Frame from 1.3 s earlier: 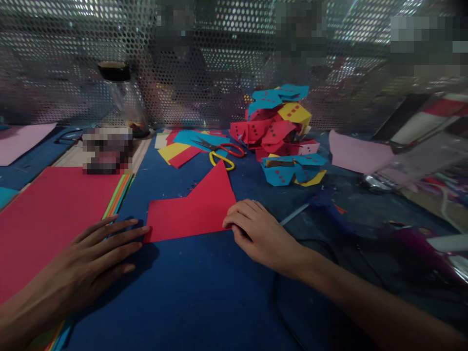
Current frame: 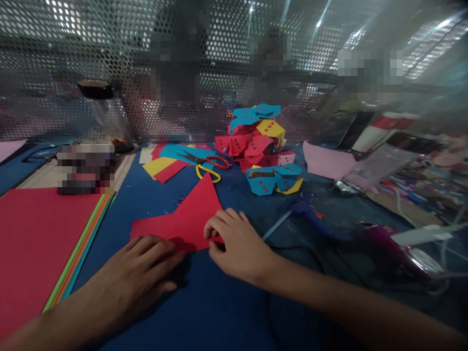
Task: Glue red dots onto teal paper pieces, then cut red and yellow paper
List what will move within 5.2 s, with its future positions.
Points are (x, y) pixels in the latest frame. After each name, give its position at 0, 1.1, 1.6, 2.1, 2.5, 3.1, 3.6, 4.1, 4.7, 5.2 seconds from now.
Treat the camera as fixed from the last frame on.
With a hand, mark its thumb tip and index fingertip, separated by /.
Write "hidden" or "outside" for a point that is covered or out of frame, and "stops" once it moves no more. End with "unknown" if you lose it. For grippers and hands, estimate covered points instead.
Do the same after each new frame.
folded red paper sheet: (187, 220) (191, 223) (189, 223) (190, 223) (187, 225) (183, 238) (174, 217) (186, 145) (192, 159) (166, 213)
left hand: (176, 280)/(188, 256) (148, 284)/(165, 259) (120, 284)/(139, 267) (120, 286)/(138, 268) (127, 257)/(139, 241) (194, 197)/(195, 188) (177, 178)/(177, 178) (149, 106)/(146, 113) (156, 119)/(144, 128) (127, 190)/(115, 200)
right hand: (218, 241)/(210, 239) (240, 236)/(223, 235) (241, 235)/(224, 235) (232, 229)/(224, 231) (205, 229)/(200, 208) (213, 224)/(201, 227) (223, 219)/(207, 225) (267, 140)/(260, 135) (262, 150)/(255, 144) (220, 184)/(215, 190)

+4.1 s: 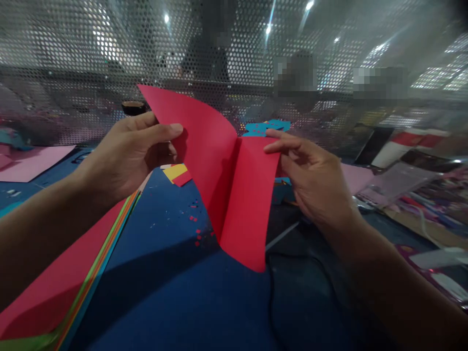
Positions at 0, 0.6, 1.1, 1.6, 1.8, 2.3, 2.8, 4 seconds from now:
folded red paper sheet: (207, 156) (209, 167) (184, 211) (182, 232) (184, 240) (188, 245) (187, 252) (186, 255)
left hand: (183, 127)/(182, 133) (186, 136)/(178, 143) (156, 188)/(146, 196) (147, 200)/(127, 170) (176, 216)/(184, 209) (196, 226)/(200, 217) (194, 224)/(199, 213) (192, 227)/(200, 217)
right hand: (272, 154)/(266, 151) (269, 162)/(263, 157) (231, 189)/(227, 195) (222, 210)/(218, 201) (223, 211)/(219, 202) (219, 200)/(220, 201) (223, 205)/(219, 206) (217, 201)/(214, 209)

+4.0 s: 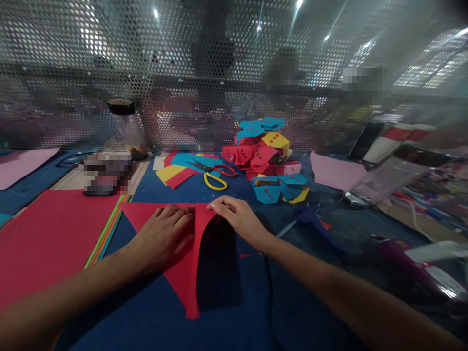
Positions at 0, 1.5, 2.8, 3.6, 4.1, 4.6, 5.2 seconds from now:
folded red paper sheet: (181, 261) (180, 265) (174, 213) (172, 213) (171, 213) (172, 215) (171, 220)
left hand: (187, 231)/(196, 219) (190, 236)/(195, 217) (191, 250)/(199, 226) (192, 261)/(199, 229) (192, 259)/(199, 229) (190, 260)/(198, 237) (187, 266)/(198, 244)
right hand: (212, 203)/(209, 211) (218, 222)/(208, 223) (222, 228)/(213, 229) (221, 233)/(212, 232) (220, 233)/(212, 232) (220, 238)/(209, 240) (218, 239)/(210, 238)

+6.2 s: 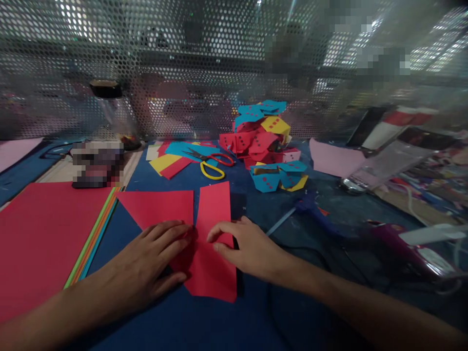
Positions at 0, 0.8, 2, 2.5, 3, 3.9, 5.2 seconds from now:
folded red paper sheet: (167, 212) (168, 215) (168, 217) (166, 218) (166, 221) (167, 220) (171, 233)
red paper strip: (215, 242) (215, 240) (218, 240) (217, 242) (221, 245) (223, 246) (164, 200)
left hand: (186, 270)/(196, 239) (185, 273)/(193, 265) (178, 275)/(194, 277) (166, 289)/(189, 289) (168, 294)/(191, 291) (166, 296)/(189, 294) (150, 194)/(152, 177)
right hand: (218, 245)/(207, 244) (222, 251)/(208, 251) (227, 261)/(212, 262) (220, 269)/(206, 258) (232, 267)/(215, 269) (235, 271)/(219, 272) (214, 167)/(217, 167)

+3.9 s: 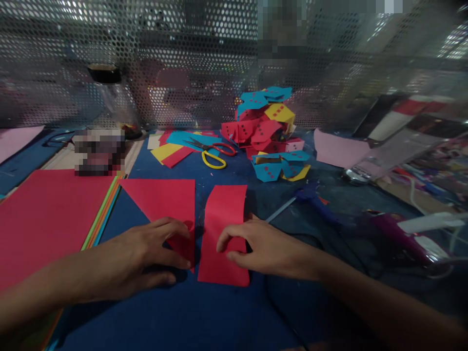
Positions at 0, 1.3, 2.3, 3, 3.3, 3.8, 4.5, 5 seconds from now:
folded red paper sheet: (170, 205) (175, 213) stops
red paper strip: (224, 232) (166, 187) (196, 142) (201, 143) (200, 142) (200, 142) (201, 135) (201, 135)
scissors with red and yellow handles: (210, 150) (210, 150) (227, 173) stops
left hand: (170, 274)/(192, 273) (153, 180)/(155, 164) (180, 141)/(185, 137) (181, 135)/(185, 130) (181, 162)/(187, 143) (181, 161)/(185, 141) (174, 185)/(179, 169) (169, 198)/(174, 176)
right hand: (235, 253)/(220, 254) (216, 157)/(219, 157) (234, 182)/(236, 178) stops

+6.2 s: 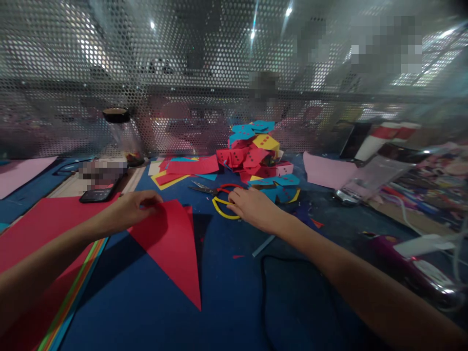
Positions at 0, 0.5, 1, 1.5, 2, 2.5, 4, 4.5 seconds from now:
folded red paper sheet: (174, 241) (171, 215) (165, 196) (181, 155) (165, 193) (150, 214) (144, 224) (144, 224)
scissors with red and yellow handles: (219, 194) (219, 194) (219, 194) (219, 194) (219, 194) (220, 193) (198, 207) (208, 210)
left hand: (159, 207)/(162, 208) (150, 188)/(149, 186) (143, 177)/(141, 172) (121, 177)/(125, 168) (127, 205)/(122, 207) (110, 225)/(114, 225) (191, 220)/(196, 228) (205, 229)/(206, 240)
right hand: (228, 203)/(232, 202) (215, 204)/(214, 212) (214, 211)/(216, 212) (232, 187)/(231, 190) (219, 198)/(216, 200) (236, 195)/(235, 193) (224, 198)/(220, 193) (213, 200)/(206, 213)

